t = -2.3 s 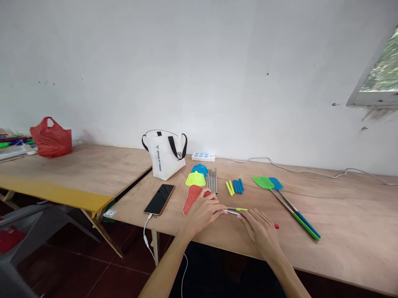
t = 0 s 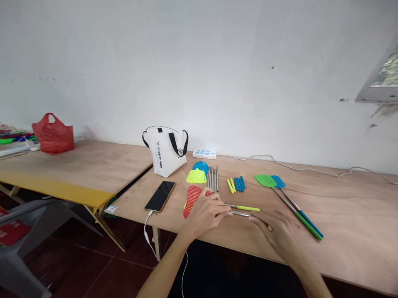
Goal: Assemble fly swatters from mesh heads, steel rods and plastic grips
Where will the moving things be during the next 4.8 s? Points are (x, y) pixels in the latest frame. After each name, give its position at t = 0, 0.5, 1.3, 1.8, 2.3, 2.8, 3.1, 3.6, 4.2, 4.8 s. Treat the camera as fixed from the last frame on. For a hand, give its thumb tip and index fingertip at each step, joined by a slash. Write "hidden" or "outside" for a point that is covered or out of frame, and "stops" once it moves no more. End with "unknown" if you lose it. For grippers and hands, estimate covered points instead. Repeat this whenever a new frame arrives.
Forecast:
red fly swatter: (235, 213) (230, 218) (230, 219) (236, 215) (241, 210) (240, 211) (240, 212) (235, 214) (235, 220) (233, 220)
left hand: (232, 211)/(228, 215) (229, 217)/(222, 220) (232, 220)/(225, 222) (228, 213)/(223, 216) (209, 202)/(206, 209) (208, 203)/(205, 210) (209, 203)/(205, 211) (220, 209)/(213, 214) (241, 223)/(229, 226) (238, 224)/(227, 224)
right hand: (255, 217)/(252, 220) (239, 222)/(240, 227) (242, 225)/(240, 228) (256, 221)/(259, 227) (277, 217)/(287, 229) (274, 218)/(283, 229) (274, 220)/(283, 232) (254, 217)/(257, 228) (240, 219)/(243, 232) (239, 221)/(242, 234)

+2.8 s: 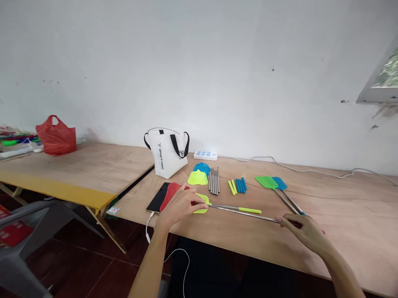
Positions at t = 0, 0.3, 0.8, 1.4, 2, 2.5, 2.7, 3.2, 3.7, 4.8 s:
red fly swatter: (241, 213) (241, 214) (236, 216) (237, 222) (234, 222) (243, 212) (246, 207) (248, 208) (250, 210) (242, 219)
left hand: (209, 205)/(206, 212) (211, 205)/(206, 212) (221, 210)/(214, 216) (242, 225)/(231, 229) (239, 226)/(229, 226) (225, 211)/(219, 214) (216, 204)/(212, 210) (213, 203)/(212, 207) (212, 202)/(212, 205) (241, 220)/(234, 223)
right hand: (276, 220)/(285, 232) (276, 223)/(285, 234) (256, 219)/(258, 231) (242, 221)/(245, 235) (241, 223)/(244, 237) (270, 220)/(263, 220) (290, 214)/(284, 212) (288, 216)/(285, 211) (289, 218)/(285, 218) (248, 223)/(243, 223)

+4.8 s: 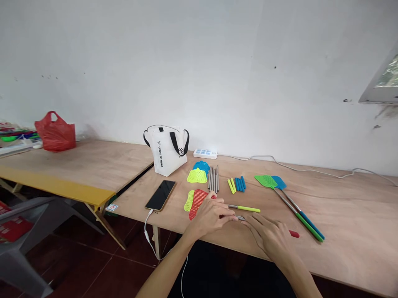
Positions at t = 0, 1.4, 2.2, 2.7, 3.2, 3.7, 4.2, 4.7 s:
red fly swatter: (241, 218) (221, 200) stops
yellow fly swatter: (226, 206) (224, 212) (263, 213) (232, 208) (231, 209) (229, 216) (242, 200) (244, 205)
left hand: (240, 218)/(233, 221) (215, 213)/(211, 212) (207, 201)/(209, 203) (233, 211)/(227, 215) (227, 208)/(224, 213) (229, 214)/(224, 217) (205, 198)/(203, 202) (194, 199)/(192, 205)
right hand: (247, 221)/(242, 221) (243, 217)/(241, 218) (292, 216)/(289, 214) (265, 211)/(259, 209) (253, 218)/(247, 212) (249, 223)/(249, 232) (298, 216)/(292, 212) (314, 218)/(308, 216)

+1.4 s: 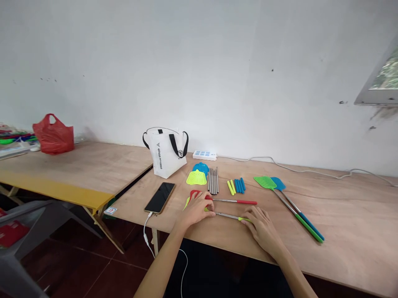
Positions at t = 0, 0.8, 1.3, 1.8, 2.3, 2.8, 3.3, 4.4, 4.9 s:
yellow fly swatter: (224, 214) (263, 215) (232, 210) (231, 211) (229, 218) (242, 202) (243, 207) (245, 213) (250, 209)
left hand: (215, 215)/(211, 214) (206, 204)/(209, 205) (232, 213)/(226, 217) (227, 210)/(224, 215) (229, 216)/(224, 220) (205, 200)/(203, 205) (194, 201)/(191, 207) (237, 214)/(232, 216) (215, 204)/(212, 208)
right hand: (243, 219)/(241, 219) (292, 217)/(289, 216) (265, 213)/(259, 211) (253, 219)/(247, 214) (249, 225)/(249, 234) (298, 217)/(292, 213) (314, 219)/(307, 217) (259, 215)/(257, 215) (313, 219)/(307, 222)

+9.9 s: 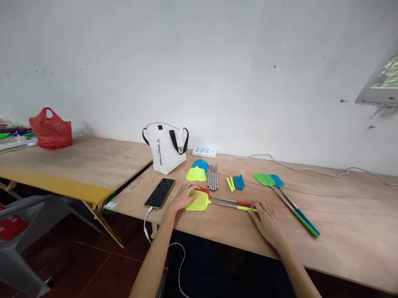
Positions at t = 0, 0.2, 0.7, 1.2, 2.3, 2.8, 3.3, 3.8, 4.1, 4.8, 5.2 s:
red fly swatter: (225, 200) (225, 200) (225, 200) (225, 200) (224, 199) (250, 183) (245, 186) (280, 197) (277, 196) (291, 199) (299, 200)
yellow fly swatter: (222, 204) (222, 204) (222, 204) (222, 204) (220, 201) (243, 181) (236, 186) (272, 192) (270, 193) (287, 194) (294, 197)
green fly swatter: (284, 202) (284, 202) (284, 202) (284, 202) (284, 202) (284, 202) (284, 202) (284, 202) (284, 202) (296, 201) (304, 204)
blue fly swatter: (292, 203) (292, 203) (292, 203) (292, 203) (292, 203) (292, 203) (292, 203) (292, 203) (292, 203) (300, 202) (309, 204)
left hand: (199, 194)/(201, 191) (198, 194)/(201, 191) (199, 193)/(200, 190) (200, 193)/(200, 186) (200, 181)/(200, 176) (197, 177)/(195, 168) (198, 178)/(194, 169) (201, 180)/(201, 173) (201, 181)/(201, 175) (198, 182)/(198, 177) (201, 187)/(200, 181)
right hand: (250, 211)/(250, 210) (250, 210)/(250, 210) (250, 211)/(250, 210) (250, 210)/(250, 211) (248, 217)/(236, 203) (263, 206)/(258, 192) (260, 210)/(254, 199) (288, 210)/(285, 209) (287, 211)/(287, 208) (302, 214)/(301, 209) (308, 215)/(306, 210)

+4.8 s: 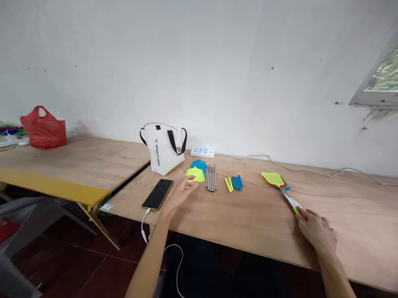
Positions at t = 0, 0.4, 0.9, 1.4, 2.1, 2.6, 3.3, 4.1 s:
red fly swatter: (289, 199) (296, 200) (300, 207) stops
yellow fly swatter: (284, 195) (291, 197) (289, 201) stops
green fly swatter: (293, 201) (301, 203) (306, 210) stops
blue fly swatter: (297, 202) (306, 204) (310, 210) stops
pair of yellow plastic grips: (229, 185) (229, 185) (229, 185) (229, 185) (229, 185) (223, 179) (223, 184) (250, 216)
pair of steel rods: (215, 179) (215, 179) (215, 179) (215, 179) (215, 179) (219, 171) (222, 172) (221, 183)
left hand: (197, 183)/(196, 178) (199, 188)/(198, 182) (211, 198)/(212, 193) (231, 200)/(234, 193) (220, 186)/(217, 181) (219, 186)/(216, 179) (216, 188)/(218, 184) (223, 204)/(225, 199)
right hand: (299, 214)/(298, 208) (305, 215)/(303, 209) (274, 209)/(268, 199) (241, 191)/(237, 182) (222, 184)/(223, 176) (221, 184)/(219, 178) (222, 190)/(217, 186) (255, 222)/(244, 212)

